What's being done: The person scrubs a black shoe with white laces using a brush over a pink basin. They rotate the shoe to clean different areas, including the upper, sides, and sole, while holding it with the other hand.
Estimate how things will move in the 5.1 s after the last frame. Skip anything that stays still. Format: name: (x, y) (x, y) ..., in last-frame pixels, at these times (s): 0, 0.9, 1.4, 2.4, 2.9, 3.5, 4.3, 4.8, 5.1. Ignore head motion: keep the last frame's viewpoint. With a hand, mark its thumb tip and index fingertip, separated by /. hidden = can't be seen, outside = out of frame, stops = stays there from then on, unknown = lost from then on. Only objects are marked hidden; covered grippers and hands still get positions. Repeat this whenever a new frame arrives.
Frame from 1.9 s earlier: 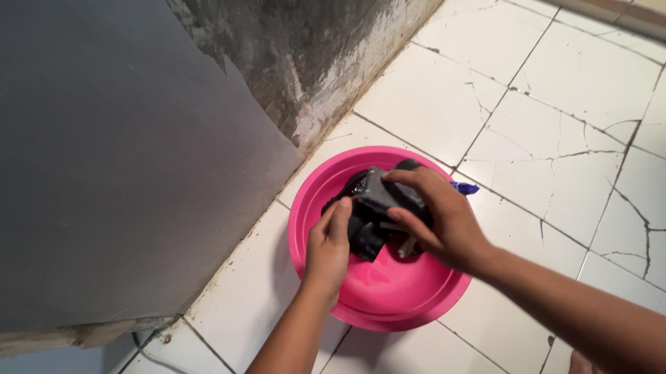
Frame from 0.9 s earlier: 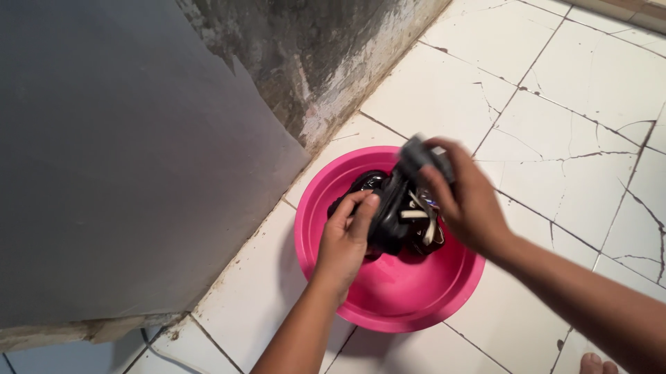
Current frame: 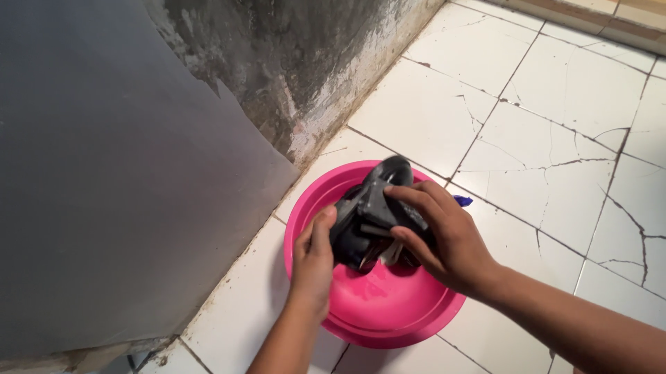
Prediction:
black shoe with white laces: (364, 229) (373, 225) (383, 228) (379, 233) (379, 215) (376, 214) (374, 223) (381, 219) (371, 231)
gray scrub brush: (391, 212) (416, 179) (417, 187) (398, 200) (418, 164) (399, 181) (397, 195) (420, 169) (389, 206)
left hand: (328, 212)/(348, 212) (345, 219)/(355, 212) (365, 223)/(371, 217) (362, 217)/(371, 210) (357, 199)/(366, 197) (352, 186)/(366, 185) (355, 197)/(369, 197) (355, 199)/(369, 203) (345, 201)/(355, 197)
right hand: (403, 225)/(402, 187) (411, 193)/(417, 167) (414, 198)/(416, 174) (396, 213)/(398, 179) (411, 174)/(414, 150) (400, 194)/(401, 159) (402, 209)/(399, 174) (412, 175)/(416, 145) (395, 218)/(392, 180)

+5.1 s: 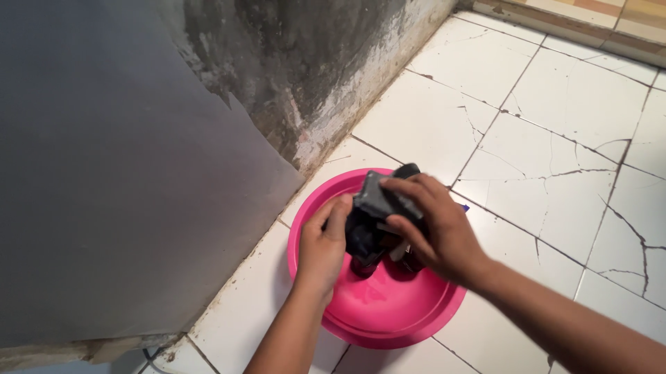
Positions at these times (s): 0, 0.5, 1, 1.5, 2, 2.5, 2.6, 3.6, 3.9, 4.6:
black shoe with white laces: (370, 226) (370, 219) (375, 216) (370, 226) (360, 236) (361, 237) (370, 232) (363, 246) (365, 248) (372, 244)
gray scrub brush: (387, 202) (407, 180) (423, 164) (407, 179) (382, 210) (400, 190) (420, 171) (395, 188) (383, 205) (382, 202)
left hand: (346, 197)/(355, 195) (346, 201)/(356, 203) (342, 206)/(355, 205) (350, 211)/(360, 211) (341, 211)/(352, 208) (322, 226)/(352, 217) (322, 223)/(351, 217) (329, 209)/(340, 218) (330, 211)/(338, 215) (340, 207)/(346, 205)
right hand: (393, 212)/(390, 176) (405, 192)/(407, 163) (416, 175)/(420, 152) (407, 192)/(411, 165) (390, 222)/(391, 187) (400, 197)/(399, 170) (412, 186)/(412, 164) (393, 199)/(394, 168) (385, 215)/(384, 181) (388, 213)/(387, 179)

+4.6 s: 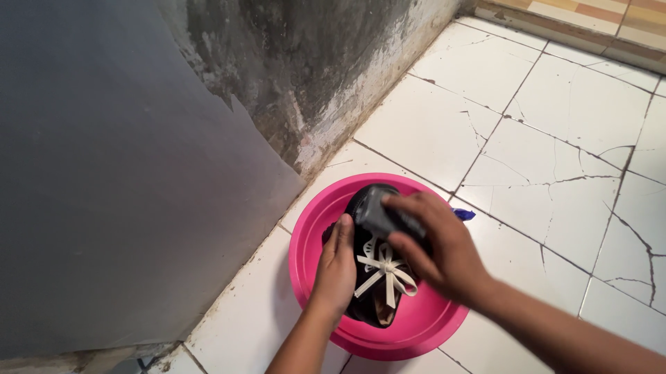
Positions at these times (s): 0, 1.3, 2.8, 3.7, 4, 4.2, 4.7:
gray scrub brush: (389, 217) (407, 198) (407, 205) (410, 192) (401, 210) (413, 194) (400, 217)
left hand: (345, 220)/(350, 216) (349, 220)/(354, 216) (354, 222)/(360, 216) (337, 223)/(371, 231) (334, 219)/(386, 228) (334, 221)/(385, 233) (334, 223)/(352, 221)
right hand: (395, 229)/(395, 194) (411, 210)/(414, 182) (412, 216)/(413, 187) (415, 210)/(414, 183) (409, 222)/(406, 190) (416, 204)/(415, 176) (405, 228)/(403, 192)

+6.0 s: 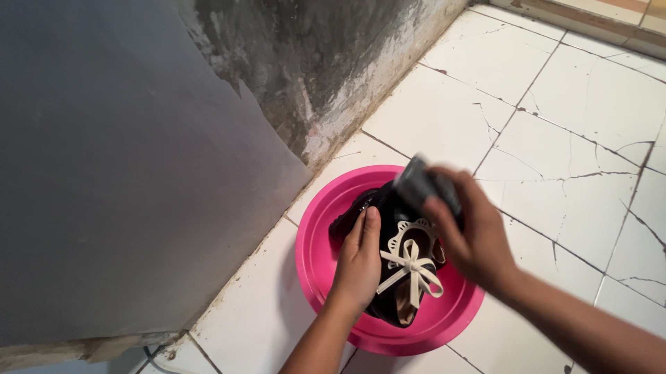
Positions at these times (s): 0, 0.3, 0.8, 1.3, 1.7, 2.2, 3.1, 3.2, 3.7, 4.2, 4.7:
gray scrub brush: (427, 187) (433, 178) (407, 213) (432, 184) (435, 171) (419, 201) (424, 198) (439, 182) (423, 205) (408, 220) (442, 182)
left hand: (369, 210)/(384, 203) (370, 209)/(384, 204) (363, 209)/(377, 206) (368, 211)/(374, 207) (370, 213)/(379, 208) (369, 215)/(378, 210) (373, 217)/(383, 212) (373, 218)/(386, 212) (373, 214)/(382, 208) (371, 219)/(386, 209) (382, 216)/(393, 209)
right hand: (431, 202)/(434, 175) (430, 197)/(433, 169) (414, 224)/(415, 186) (435, 202)/(437, 177) (427, 182)/(432, 157) (422, 208)/(423, 179) (426, 212)/(429, 182) (436, 199)/(438, 177) (427, 215)/(429, 182) (412, 233)/(414, 197) (439, 199)/(444, 174)

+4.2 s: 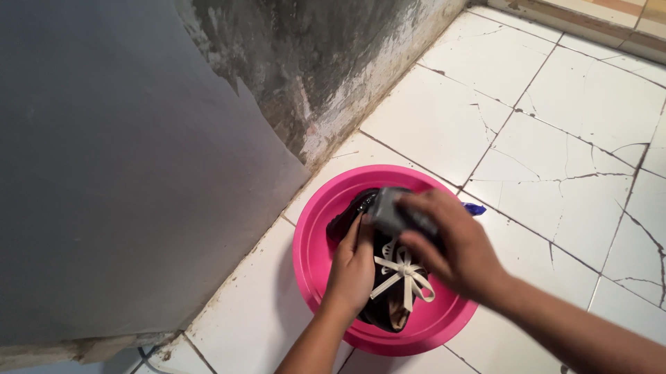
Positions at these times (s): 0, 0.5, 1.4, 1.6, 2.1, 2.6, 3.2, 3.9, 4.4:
black shoe with white laces: (394, 262) (405, 259) (406, 263) (409, 260) (410, 263) (400, 263) (399, 252) (407, 255) (400, 259)
gray scrub brush: (404, 217) (437, 180) (413, 206) (435, 185) (419, 204) (417, 202) (417, 196) (444, 183) (410, 217)
left hand: (367, 216)/(382, 207) (377, 213)/(389, 207) (384, 218)/(391, 214) (387, 217)/(388, 212) (388, 218)/(392, 211) (376, 213)/(399, 211) (365, 209)/(380, 206) (370, 214)/(380, 208) (371, 216)/(384, 210)
right hand: (408, 230)/(410, 194) (435, 196)/(439, 171) (420, 216)/(422, 184) (437, 203)/(439, 179) (425, 214)/(425, 184) (414, 211)/(414, 177) (420, 211)/(424, 179) (440, 196)/(443, 169) (419, 228)/(419, 188)

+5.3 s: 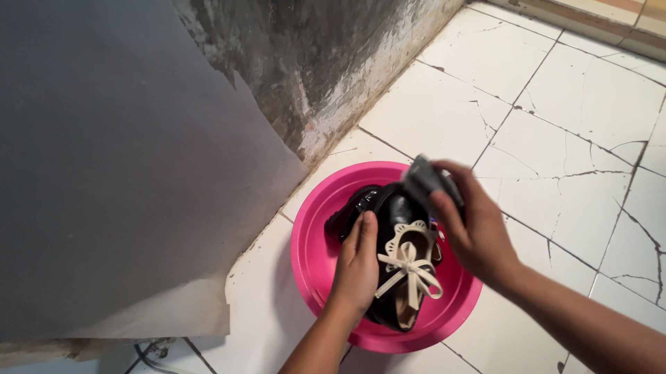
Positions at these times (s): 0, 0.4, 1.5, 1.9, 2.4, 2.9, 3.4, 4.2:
black shoe with white laces: (401, 258) (400, 255) (404, 256) (406, 258) (404, 256) (399, 263) (405, 258) (392, 246)
gray scrub brush: (432, 186) (434, 179) (422, 180) (426, 179) (428, 183) (401, 209) (423, 179) (429, 170)
left hand: (365, 216)/(376, 210) (359, 215)/(369, 215) (374, 218)/(375, 202) (377, 221)/(381, 204) (375, 216)/(378, 200) (376, 216)/(382, 200) (382, 221)/(385, 210) (372, 202)/(370, 192)
right hand: (432, 207)/(433, 177) (435, 191)/(438, 166) (421, 200)/(430, 166) (423, 203)/(432, 164) (425, 197)/(435, 167) (410, 220)/(413, 178) (423, 197)/(426, 164) (427, 184)/(440, 153)

